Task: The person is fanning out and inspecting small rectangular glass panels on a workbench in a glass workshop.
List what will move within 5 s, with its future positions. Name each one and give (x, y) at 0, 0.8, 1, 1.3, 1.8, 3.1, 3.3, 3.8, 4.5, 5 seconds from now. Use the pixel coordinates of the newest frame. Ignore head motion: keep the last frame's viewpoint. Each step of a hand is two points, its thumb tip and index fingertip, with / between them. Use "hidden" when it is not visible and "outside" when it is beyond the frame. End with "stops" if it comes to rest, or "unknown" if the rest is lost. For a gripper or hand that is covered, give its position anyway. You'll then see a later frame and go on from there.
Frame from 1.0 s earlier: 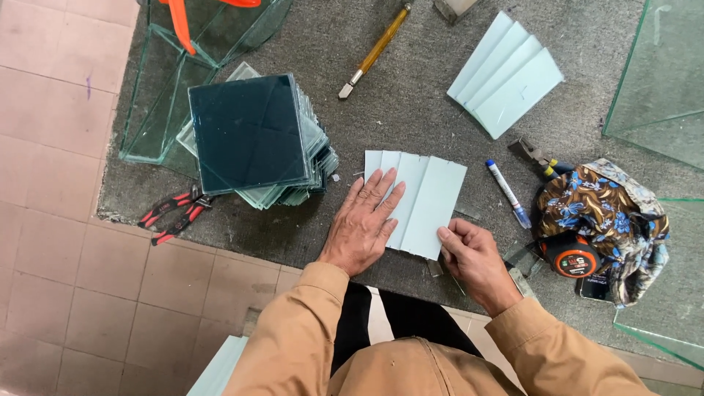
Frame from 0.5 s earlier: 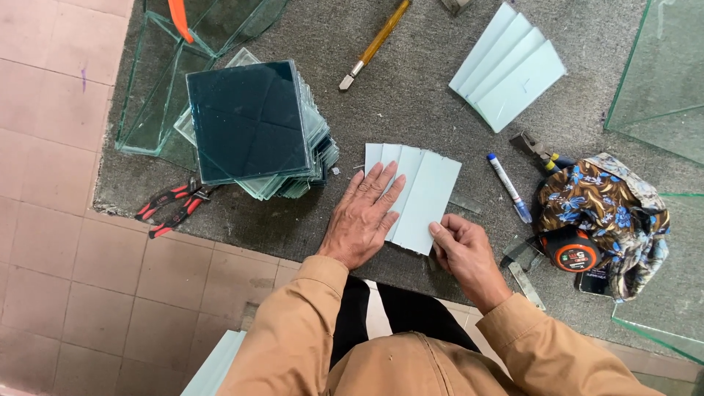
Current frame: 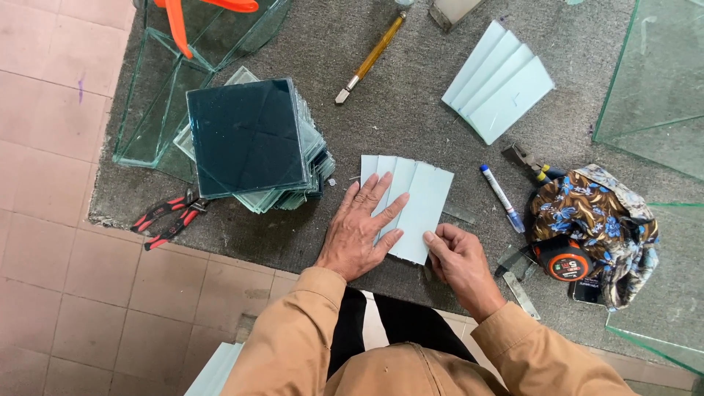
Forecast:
small clear glass offcut: (458, 221) (458, 221) (458, 221) (456, 225) (456, 226) (457, 234) (474, 247) hidden hidden hidden
left hand: (402, 232)/(409, 195) (402, 231)/(413, 200) (402, 232)/(414, 200) (401, 231)/(413, 200) (401, 231)/(412, 200) (387, 221)/(400, 191) (381, 227)/(396, 199) (392, 239)/(410, 215) (391, 238)/(409, 216) (399, 260)/(410, 212)
right hand: (427, 234)/(427, 248) (453, 228)/(455, 231) (462, 222)/(472, 206) (459, 226)/(467, 221) (460, 226)/(460, 223) (451, 240)/(456, 219) (464, 241)/(468, 231) (429, 249)/(419, 262) (427, 251)/(421, 264) (430, 253)/(425, 260)

